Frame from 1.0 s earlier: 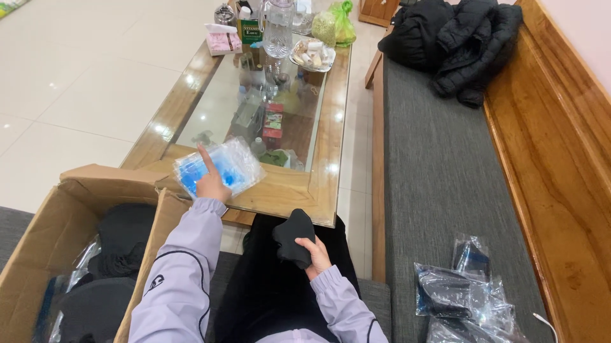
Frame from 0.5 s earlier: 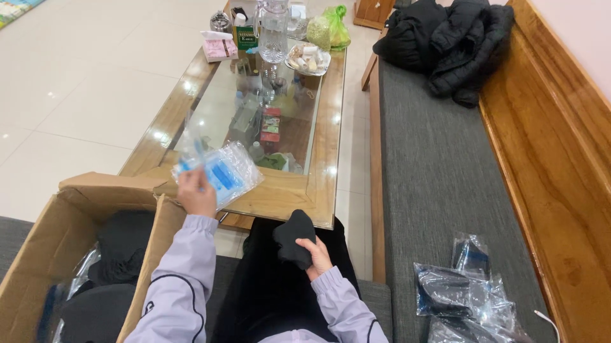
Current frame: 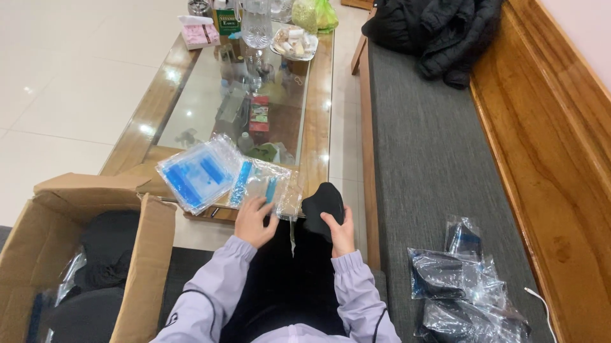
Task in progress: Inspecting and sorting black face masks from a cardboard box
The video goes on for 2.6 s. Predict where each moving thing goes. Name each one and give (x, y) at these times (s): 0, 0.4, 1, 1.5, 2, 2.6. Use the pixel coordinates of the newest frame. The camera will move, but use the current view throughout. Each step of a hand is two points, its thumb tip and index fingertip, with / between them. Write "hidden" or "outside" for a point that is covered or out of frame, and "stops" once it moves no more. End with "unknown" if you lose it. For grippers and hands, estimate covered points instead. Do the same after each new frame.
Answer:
black face mask: (323, 208) (305, 203) (300, 210) (300, 221) (292, 217) (292, 224)
clear plastic bag with blue print: (264, 187) (259, 187) (275, 183) (277, 196) (268, 208) (289, 220)
left hand: (274, 216)/(274, 204) (279, 205)/(277, 204) (284, 212)/(286, 209) (278, 224)/(249, 206) (280, 221)/(278, 212) (263, 220)/(266, 206)
right hand: (319, 213)/(332, 203) (301, 206)/(312, 197) (290, 211)/(298, 202) (301, 215)/(301, 209) (298, 219)/(301, 208) (303, 219)/(306, 204)

